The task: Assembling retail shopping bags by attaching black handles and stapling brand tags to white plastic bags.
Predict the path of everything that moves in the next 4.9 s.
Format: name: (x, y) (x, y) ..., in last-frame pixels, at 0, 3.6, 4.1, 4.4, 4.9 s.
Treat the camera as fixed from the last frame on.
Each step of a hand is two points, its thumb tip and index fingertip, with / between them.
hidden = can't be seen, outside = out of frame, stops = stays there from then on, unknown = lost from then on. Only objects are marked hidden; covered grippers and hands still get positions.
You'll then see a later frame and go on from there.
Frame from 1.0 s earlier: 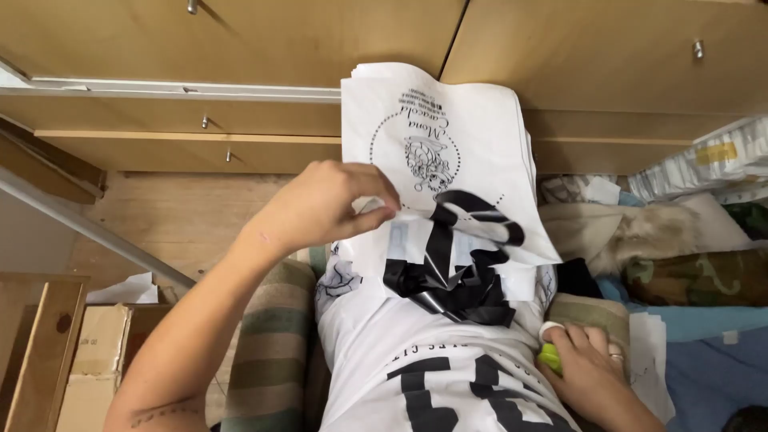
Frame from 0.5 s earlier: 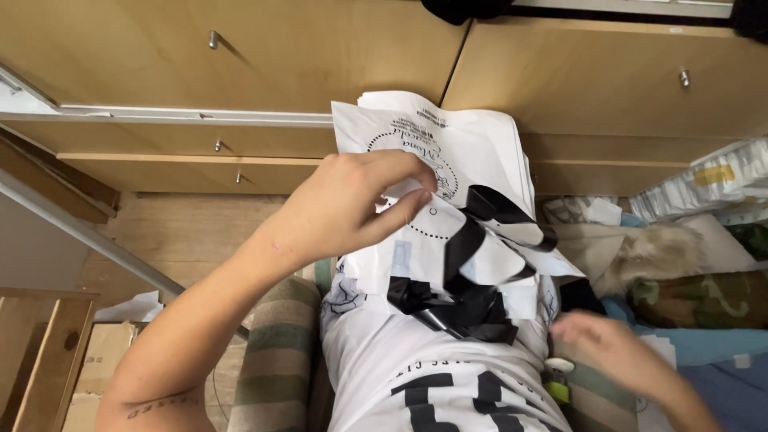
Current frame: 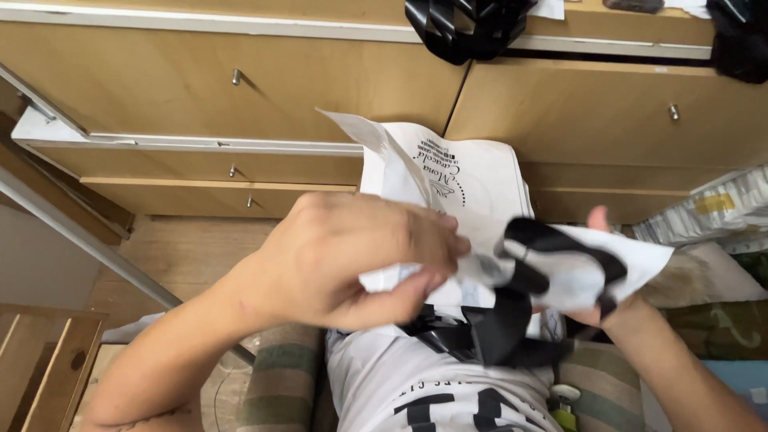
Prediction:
white printed plastic bag with black handles: (480, 246) outside stops
right hand: (600, 211)/(514, 228) (554, 20)/(598, 27) (409, 56)/(459, 57) (371, 154)/(384, 146) (383, 338)/(395, 329)

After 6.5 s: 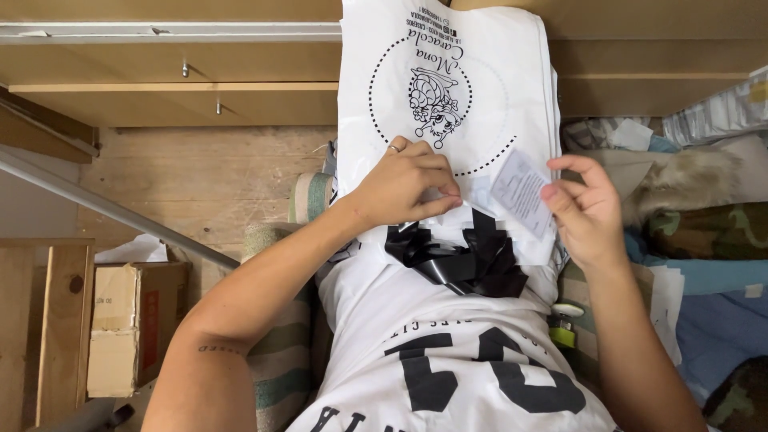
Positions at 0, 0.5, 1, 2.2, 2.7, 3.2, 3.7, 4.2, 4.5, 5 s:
small white printed brand tag: (523, 192) (480, 270) (482, 275) (526, 224) (491, 138) (454, 20) outside (521, 189) (540, 148) (538, 155)
left hand: (461, 202)/(452, 197) (460, 200)/(451, 197) (460, 188)/(450, 185) (530, 227)/(542, 180) (497, 137)/(499, 134) (451, 20)/(466, 3) outside (520, 195)/(530, 185) (459, 257)/(445, 227) (449, 241)/(449, 241)
right hand: (543, 187)/(547, 165) (486, 249)/(475, 232) (487, 257)/(472, 234) (557, 190)/(548, 185) (552, 76)/(547, 101) (520, 109)/(519, 121) (562, 57)/(564, 77) (537, 150)/(530, 126) (562, 131)/(567, 101) (565, 141)/(556, 131)

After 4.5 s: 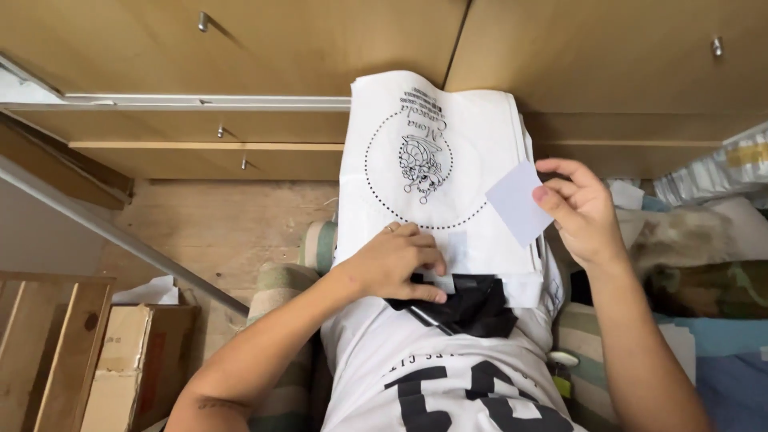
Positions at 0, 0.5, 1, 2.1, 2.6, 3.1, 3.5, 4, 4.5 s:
small white printed brand tag: (521, 203) (520, 210) (531, 207) (502, 291) (522, 303) (524, 295) (514, 298) (541, 264) (554, 258)
left hand: (449, 300)/(437, 272) (440, 285)/(441, 285) (438, 281)/(451, 272) (441, 243)/(441, 230) (439, 277)/(439, 259) (440, 252)/(437, 250) (441, 235)/(442, 229) (463, 293)/(455, 282) (453, 255)/(458, 260)
right hand: (538, 189)/(541, 164) (542, 198)/(535, 189) (554, 194)/(548, 184) (498, 274)/(494, 279) (513, 290)/(505, 295) (518, 280)/(508, 288) (509, 282)/(509, 291) (548, 244)/(541, 250) (561, 235)/(552, 241)

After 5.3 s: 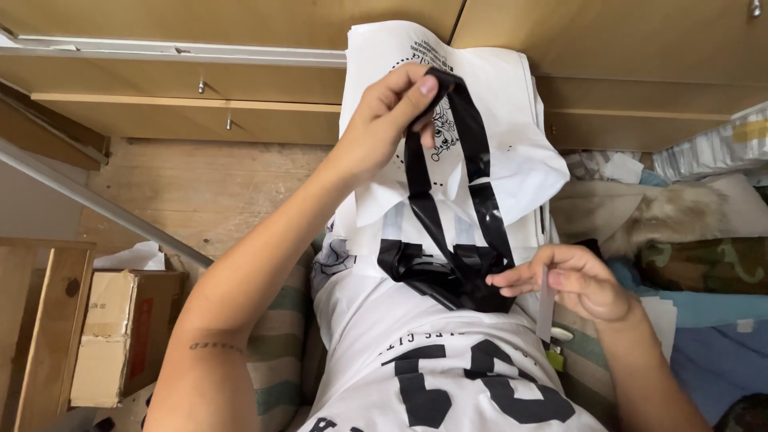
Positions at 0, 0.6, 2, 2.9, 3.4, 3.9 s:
white printed plastic bag with black handles: (451, 142) (453, 145) (447, 151) (437, 139) (429, 131) (428, 131)
small white printed brand tag: (545, 301) (531, 307) (560, 305) (478, 246) (464, 218) (440, 219)
left hand: (431, 83)/(440, 98) (433, 22)/(446, 41) (514, 132)/(514, 152) (520, 161)/(535, 170) (494, 139)/(515, 138) (501, 159)/(519, 161)
right hand: (547, 277)/(536, 288) (532, 285)/(523, 295) (568, 277)/(549, 289) (487, 231)/(481, 228) (480, 214)/(474, 219) (459, 212)/(454, 214)

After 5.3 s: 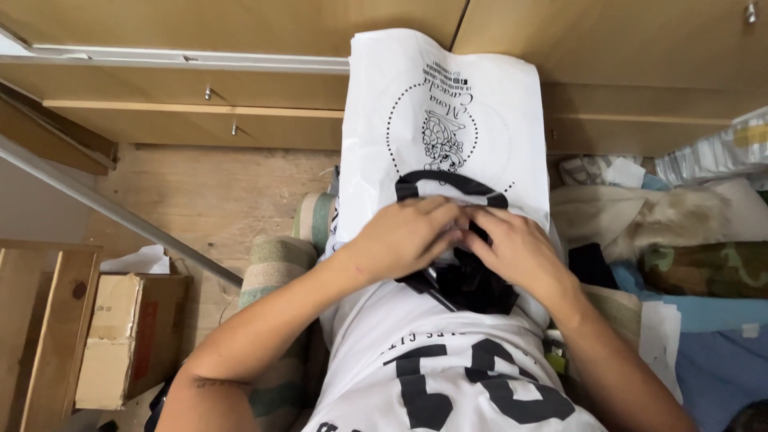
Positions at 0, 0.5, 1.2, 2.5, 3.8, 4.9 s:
lime green and white stapler: (556, 353) (556, 353) (556, 353) (580, 330) (518, 272) (503, 262)
left hand: (459, 237)/(458, 223) (439, 212)/(444, 201) (440, 211)/(456, 213) (432, 213)/(451, 207) (440, 219)/(443, 217) (460, 225)/(463, 229)
right hand: (467, 237)/(462, 214) (475, 221)/(471, 202) (502, 234)/(497, 221) (604, 368)/(584, 295) (543, 247)/(503, 229) (528, 238)/(490, 246)

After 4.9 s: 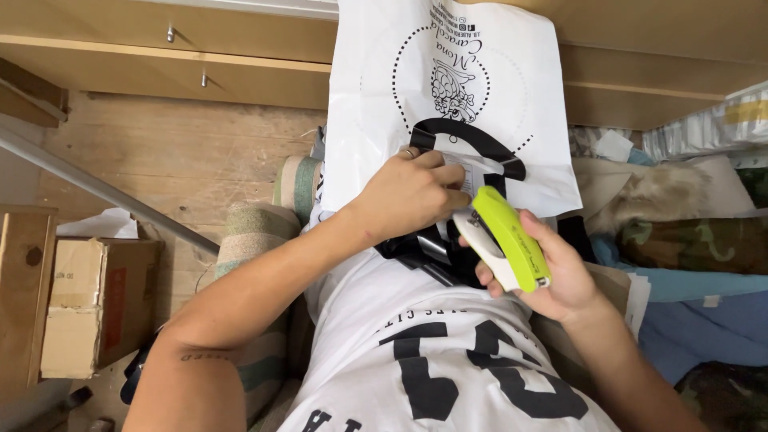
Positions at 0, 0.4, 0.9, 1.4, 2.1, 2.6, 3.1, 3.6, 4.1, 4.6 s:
white printed plastic bag with black handles: (449, 106) (453, 107) (454, 107) (454, 108) (454, 108) (452, 103) (453, 111) (441, 113) (421, 128) (411, 188)
lime green and white stapler: (503, 240) (500, 227) (500, 229) (499, 228) (496, 231) (486, 237) (516, 242) (564, 310) (557, 312) (592, 359)
left hand: (453, 196)/(456, 201) (462, 198)/(461, 201) (458, 204)/(459, 203) (462, 202)/(463, 208) (464, 219)/(480, 186) (462, 214)/(476, 200) (399, 149)/(358, 170) (381, 157)/(361, 170) (401, 176)/(376, 146) (398, 222)/(367, 140)
right hand: (525, 213)/(484, 220) (521, 203)/(489, 217) (512, 208)/(504, 212) (509, 207)/(501, 211) (502, 210)/(501, 215) (488, 214)/(493, 220) (524, 210)/(502, 221) (536, 314)/(564, 269) (523, 308)/(538, 302) (530, 187)/(486, 191)

